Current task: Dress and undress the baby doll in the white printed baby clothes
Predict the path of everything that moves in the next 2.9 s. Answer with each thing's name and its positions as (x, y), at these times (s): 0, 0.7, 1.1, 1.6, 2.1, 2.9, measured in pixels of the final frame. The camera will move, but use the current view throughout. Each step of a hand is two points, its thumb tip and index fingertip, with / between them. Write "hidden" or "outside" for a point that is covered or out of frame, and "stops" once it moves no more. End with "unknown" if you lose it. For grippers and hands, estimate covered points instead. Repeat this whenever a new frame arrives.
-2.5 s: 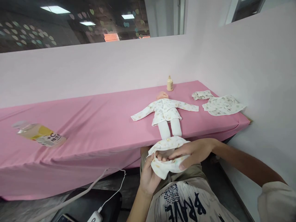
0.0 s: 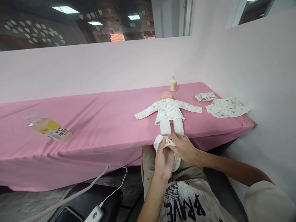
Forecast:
white printed baby pants: (168, 150) (167, 137) (166, 135) (168, 139) (169, 147) (169, 136)
left hand: (166, 138)/(167, 135) (170, 144)/(160, 138) (169, 145)/(159, 134) (175, 135)/(175, 133) (168, 134)/(168, 133) (167, 119)/(164, 115)
right hand: (168, 145)/(163, 141) (170, 128)/(169, 126) (167, 128)/(168, 125) (182, 152)/(182, 147) unknown

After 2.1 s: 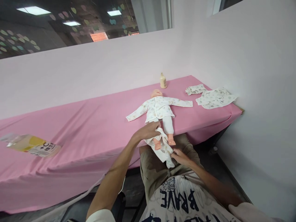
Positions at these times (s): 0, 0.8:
white printed baby pants: (161, 146) (159, 135)
left hand: (159, 133)/(159, 132) (155, 119)/(153, 115)

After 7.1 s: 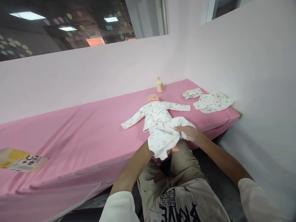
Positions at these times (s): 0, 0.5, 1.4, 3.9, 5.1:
white printed baby pants: (166, 137) (169, 134) (166, 144) (175, 144) (175, 142)
right hand: (172, 129)/(172, 127) (182, 121)/(182, 120) (163, 139)/(164, 136) unknown

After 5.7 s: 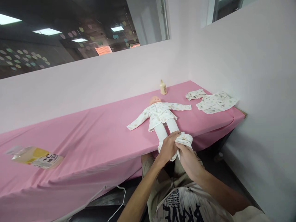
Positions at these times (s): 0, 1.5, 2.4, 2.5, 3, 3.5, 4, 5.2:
white printed baby pants: (179, 143) (172, 144) (173, 145) (173, 145) (170, 143) (170, 140) (170, 139) (169, 136)
left hand: (177, 141)/(184, 136) (174, 137)/(178, 135) (161, 146)/(161, 145) (161, 145)/(160, 146) (157, 138)/(157, 137) (155, 135)/(156, 135) (156, 136)/(157, 134) (152, 132)/(152, 133)
right hand: (177, 142)/(177, 138) (183, 136)/(183, 130) (183, 134)/(180, 132) (182, 133)/(181, 133) (180, 133)/(179, 133) (176, 126)/(177, 127) (176, 123)/(176, 125) (176, 121)/(175, 122)

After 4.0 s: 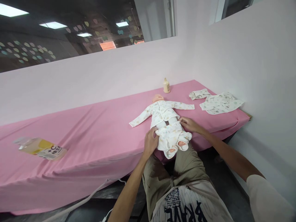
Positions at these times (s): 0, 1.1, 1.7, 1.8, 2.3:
left hand: (158, 134)/(159, 132) (154, 130)/(155, 131) (151, 127)/(151, 129) (146, 123)/(147, 125) (154, 118)/(152, 116)
right hand: (179, 123)/(179, 124) (178, 120)/(177, 121) (178, 120)/(175, 121) (177, 118)/(174, 117) (172, 109)/(172, 111)

